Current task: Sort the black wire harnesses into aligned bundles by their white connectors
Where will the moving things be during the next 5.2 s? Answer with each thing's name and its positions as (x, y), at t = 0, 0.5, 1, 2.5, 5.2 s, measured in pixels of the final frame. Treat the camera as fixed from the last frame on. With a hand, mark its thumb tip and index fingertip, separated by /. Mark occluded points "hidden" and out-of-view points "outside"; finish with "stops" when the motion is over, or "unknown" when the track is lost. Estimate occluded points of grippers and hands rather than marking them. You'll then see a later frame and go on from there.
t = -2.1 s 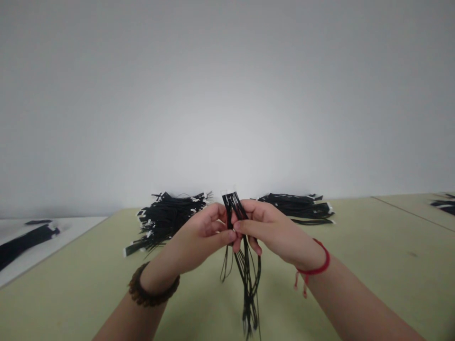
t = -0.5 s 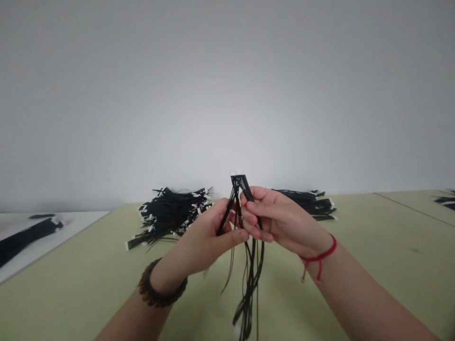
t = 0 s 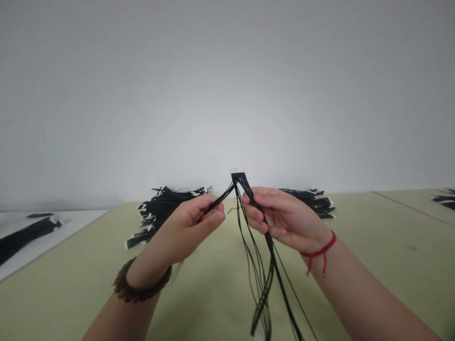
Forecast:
black wire harness with white connectors: (259, 232) (254, 238) (266, 247) (196, 188) (259, 289)
left hand: (225, 212)/(224, 220) (239, 220)/(234, 227) (228, 210)/(235, 214) (150, 176)/(149, 189) (245, 250)/(247, 254)
right hand: (251, 199)/(245, 203) (243, 204)/(239, 215) (244, 210)/(242, 223) (259, 200)/(259, 204) (239, 269)/(244, 278)

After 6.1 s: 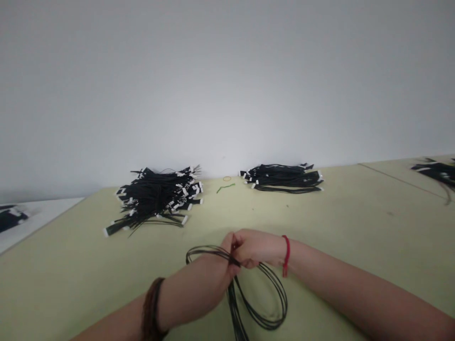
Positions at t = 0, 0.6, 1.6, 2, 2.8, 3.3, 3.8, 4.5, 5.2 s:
black wire harness with white connectors: (236, 270) (233, 279) (218, 270) (217, 271) (217, 265) (219, 269) stops
left hand: (240, 266)/(243, 255) (237, 270)/(237, 265) (213, 251)/(215, 245) (213, 254)/(215, 250) (216, 254)/(216, 246) (220, 257)/(221, 252) (217, 255)/(219, 252) stops
right hand: (222, 262)/(228, 268) (222, 261)/(223, 260) (226, 267)/(235, 285) (223, 269)/(228, 287) (245, 241)/(240, 247) (234, 248)/(237, 257) (241, 260)/(242, 268) (238, 266)/(237, 277) (240, 282)/(241, 291)

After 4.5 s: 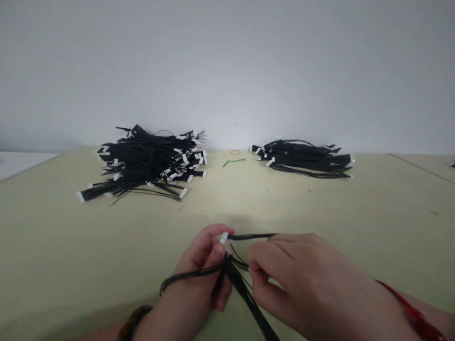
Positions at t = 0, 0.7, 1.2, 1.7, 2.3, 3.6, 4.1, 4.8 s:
black wire harness with white connectors: (231, 267) (235, 266) (237, 264) (238, 267) (246, 275) (244, 288) (247, 293) (241, 276)
left hand: (230, 241)/(231, 234) (232, 240)/(230, 234) (229, 243)/(226, 234) (232, 248)/(230, 241) (237, 251)/(234, 245) (236, 260)/(241, 261) (241, 263)/(243, 263) (242, 251)/(239, 244)
right hand: (266, 265)/(265, 282) (271, 290)/(274, 306) (293, 281)/(271, 287) (263, 263)/(268, 282) (347, 165)/(358, 155) (277, 273)/(283, 296) (271, 281)/(282, 305) (334, 340)/outside

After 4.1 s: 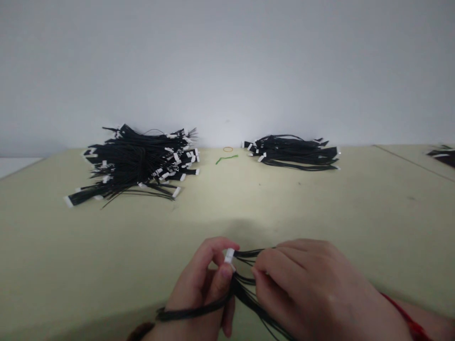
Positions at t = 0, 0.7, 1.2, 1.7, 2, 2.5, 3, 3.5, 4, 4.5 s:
black wire harness with white connectors: (238, 284) (234, 269) (232, 272) (232, 269) (231, 266) (230, 268) (230, 269) (232, 273) (239, 284) (229, 265)
left hand: (232, 257)/(235, 256) (233, 245)/(230, 239) (224, 248)/(230, 244) (231, 249)/(230, 243) (228, 245)/(228, 237) (228, 245)/(229, 240) (228, 245)/(230, 239) (224, 246)/(229, 243) (237, 257)/(240, 257) (227, 245)/(222, 233)
right hand: (260, 271)/(269, 292) (318, 320)/outside (250, 278)/(255, 317) (259, 274)/(255, 291) (306, 213)/(300, 222) (267, 270)/(275, 296) (263, 267)/(278, 290) (269, 271)/(278, 299) (258, 267)/(261, 288) (264, 286)/(259, 303)

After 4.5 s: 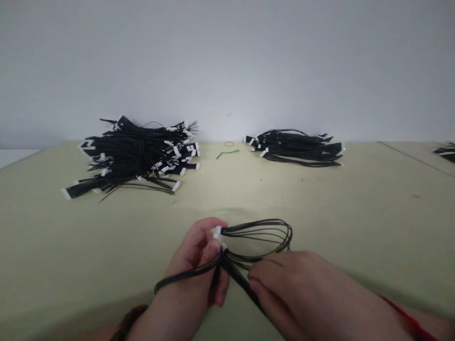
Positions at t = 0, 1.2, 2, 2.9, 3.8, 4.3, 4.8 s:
black wire harness with white connectors: (230, 260) (235, 269) (238, 275) (231, 262) (233, 261) (232, 255) (234, 261)
left hand: (228, 239)/(224, 228) (229, 242)/(233, 238) (238, 250)/(240, 250) (230, 238)/(230, 233) (229, 238)/(231, 232) (227, 238)/(226, 226) (232, 239)/(233, 235)
right hand: (265, 282)/(260, 298) (264, 259)/(268, 276) (257, 256)/(265, 275) (245, 279)/(241, 299) (254, 272)/(255, 292) (313, 217)/(311, 222) (271, 262)/(272, 281)

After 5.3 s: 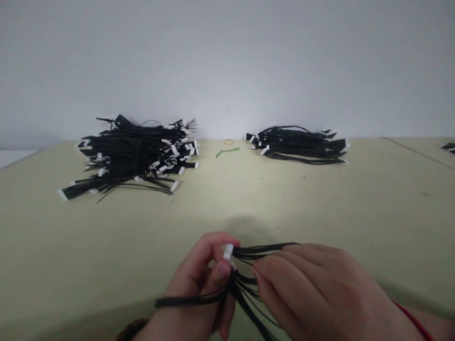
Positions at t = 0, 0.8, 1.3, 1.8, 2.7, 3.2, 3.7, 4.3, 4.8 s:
black wire harness with white connectors: (237, 279) (234, 273) (232, 265) (232, 268) (236, 277) (240, 285) (232, 269) (233, 272) (229, 267)
left hand: (230, 253)/(236, 247) (229, 252)/(232, 245) (230, 245)/(228, 235) (228, 243)/(226, 236) (228, 250)/(233, 245) (239, 259)/(241, 255) (228, 245)/(229, 236) (226, 252)/(232, 243) (227, 243)/(225, 232)
right hand: (264, 275)/(275, 305) (257, 290)/(249, 304) (311, 242)/(315, 264) (289, 253)/(288, 273) (270, 269)/(273, 298) (259, 265)/(260, 286) (275, 296)/(262, 310) (247, 282)/(246, 306) (290, 276)/(280, 298)

